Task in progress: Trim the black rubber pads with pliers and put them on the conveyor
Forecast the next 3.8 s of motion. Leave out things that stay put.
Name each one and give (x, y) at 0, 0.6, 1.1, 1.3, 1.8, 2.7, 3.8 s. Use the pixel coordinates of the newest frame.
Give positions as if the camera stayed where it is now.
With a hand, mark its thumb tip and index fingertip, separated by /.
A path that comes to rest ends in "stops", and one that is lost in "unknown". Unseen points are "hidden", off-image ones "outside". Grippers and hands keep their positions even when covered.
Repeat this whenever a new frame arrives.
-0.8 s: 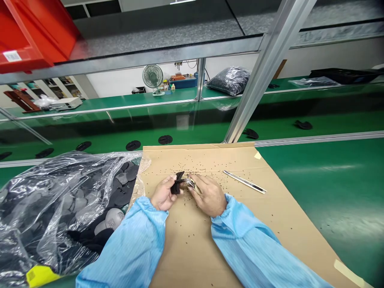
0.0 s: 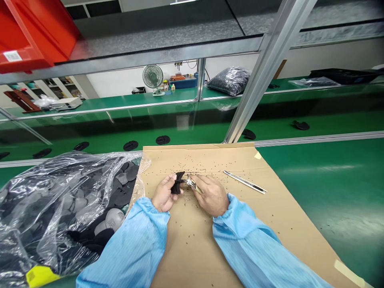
curved black rubber pad: (178, 183) (178, 182) (176, 179) (176, 178) (179, 177) (182, 178) (175, 174)
left hand: (177, 175)/(176, 177) (177, 175)/(176, 176) (175, 173)/(174, 173) (176, 174)/(174, 172) (182, 182)/(181, 174) (179, 184)/(184, 176) (177, 177)/(172, 174)

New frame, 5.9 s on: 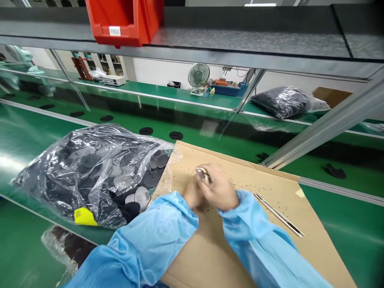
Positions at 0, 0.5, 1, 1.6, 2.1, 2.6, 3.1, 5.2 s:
small metal pliers: (203, 174) (213, 168) (224, 161) (235, 194) (239, 195) (236, 198) (233, 204) (248, 146)
curved black rubber pad: hidden hidden (201, 179) (213, 192) (219, 196) (216, 191) (217, 192) (213, 146)
curved black rubber pad: (263, 157) (263, 157) (263, 157) (263, 157) (263, 157) (263, 157) (263, 157) (235, 145)
flat black oval pad: hidden hidden (204, 160) (214, 185) (219, 189) (214, 187) (217, 191) (213, 146)
right hand: (200, 177)/(196, 172) (163, 163)/(156, 159) (209, 161)/(212, 158) (224, 191)/(225, 188) (221, 195)/(227, 188) (221, 196)/(224, 188) (223, 198)/(221, 192) (241, 148)/(241, 148)

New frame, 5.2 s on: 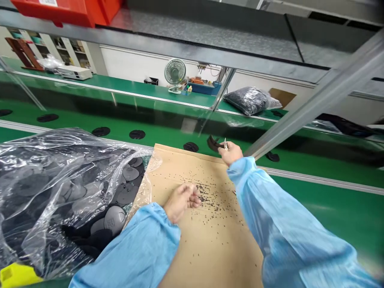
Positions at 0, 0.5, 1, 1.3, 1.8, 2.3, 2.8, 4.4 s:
small metal pliers: (226, 145) (229, 196) (210, 200) (206, 200) (204, 201) (210, 198) (203, 205) (205, 203)
curved black rubber pad: (214, 144) (199, 204) (195, 196) (197, 199) (196, 199) (195, 192) (192, 195) (195, 202)
left hand: (195, 184)/(196, 188) (200, 198)/(198, 188) (192, 187)/(189, 180) (195, 190)/(190, 181) (194, 190)/(190, 183) (193, 187)/(186, 178) (190, 185)/(191, 182) (194, 188)/(194, 188)
right hand: (219, 148)/(220, 147) (218, 193)/(217, 189) (207, 201)/(205, 186) (205, 201)/(202, 188) (207, 204)/(201, 193) (208, 198)/(205, 190) (201, 205)/(198, 200) (204, 205)/(198, 196)

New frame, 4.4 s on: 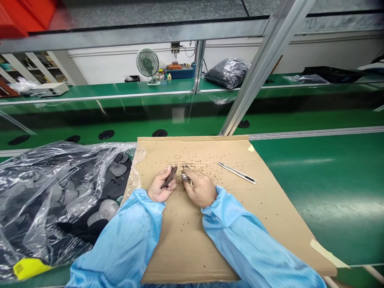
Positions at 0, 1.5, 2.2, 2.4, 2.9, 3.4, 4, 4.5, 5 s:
small metal pliers: (187, 178) (149, 144) (192, 170) (191, 170) (192, 170) (192, 170) (192, 172) (187, 177) (187, 178)
flat black oval pad: hidden (140, 146) (175, 168) (173, 169) stops
right hand: (185, 179)/(181, 173) (141, 149)/(142, 146) (182, 167)/(186, 166) (181, 169)/(185, 168) (180, 173)/(184, 169) (179, 172)/(184, 170) (179, 171)/(184, 169) (179, 175)/(176, 171) (177, 176)/(174, 171)

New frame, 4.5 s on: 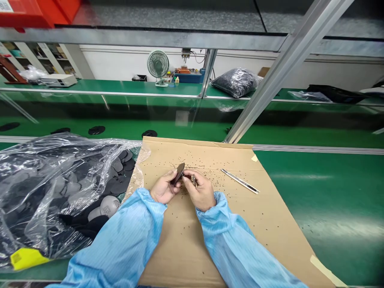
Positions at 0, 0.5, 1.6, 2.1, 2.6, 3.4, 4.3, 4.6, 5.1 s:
small metal pliers: (193, 181) (193, 181) hidden hidden (209, 119) (210, 184) (193, 179) stops
curved black rubber pad: (179, 175) (180, 175) (184, 135) stops
curved black rubber pad: hidden (227, 130) hidden hidden hidden (178, 176) (176, 172) stops
flat black oval pad: (178, 174) (178, 173) (184, 135) stops

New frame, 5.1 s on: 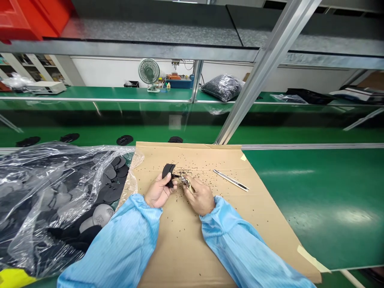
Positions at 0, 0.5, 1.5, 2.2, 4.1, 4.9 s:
small metal pliers: (186, 181) (189, 181) (178, 189) (189, 183) (108, 189) (165, 167)
curved black rubber pad: (169, 175) (168, 172) (169, 183) (168, 183) hidden hidden
right hand: (185, 185)/(182, 177) (187, 183)/(186, 173) (180, 193)/(177, 182) (186, 187)/(183, 177) (112, 194)/(113, 188) (162, 170)/(153, 167)

